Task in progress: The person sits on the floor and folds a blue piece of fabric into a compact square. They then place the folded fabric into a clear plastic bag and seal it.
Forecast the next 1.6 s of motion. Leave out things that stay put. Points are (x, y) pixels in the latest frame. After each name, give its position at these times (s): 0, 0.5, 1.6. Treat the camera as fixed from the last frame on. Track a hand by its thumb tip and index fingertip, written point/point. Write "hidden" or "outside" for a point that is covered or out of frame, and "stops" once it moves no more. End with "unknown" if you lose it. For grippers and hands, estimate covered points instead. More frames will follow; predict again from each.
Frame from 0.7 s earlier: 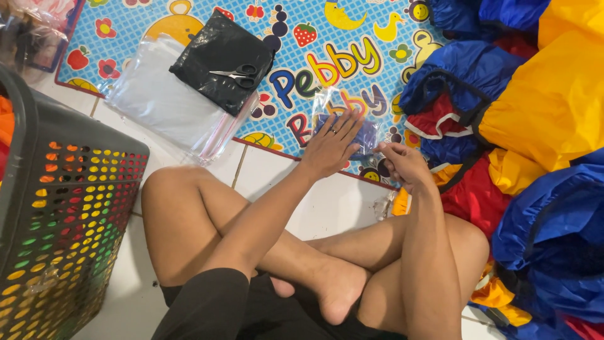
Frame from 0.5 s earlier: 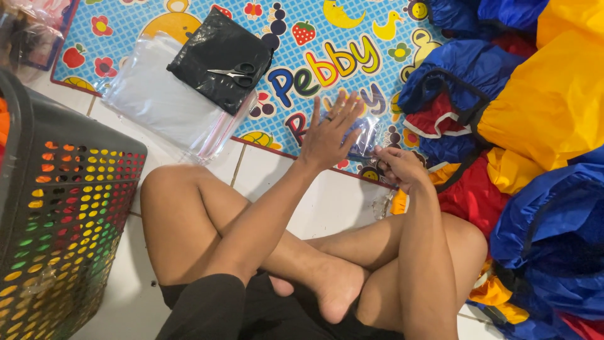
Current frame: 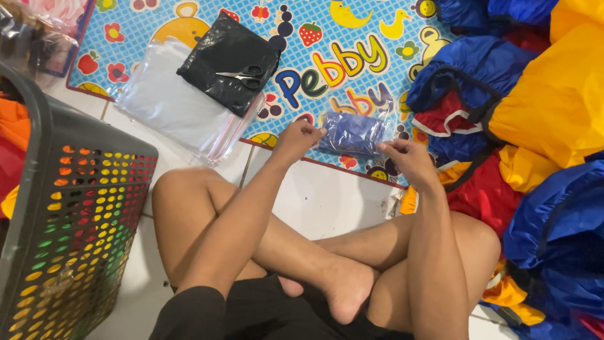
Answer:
clear plastic bag with folded blue fabric: (354, 131) (352, 134) (345, 141)
left hand: (325, 129)/(318, 134) (320, 129)/(318, 133) (312, 129)/(315, 135)

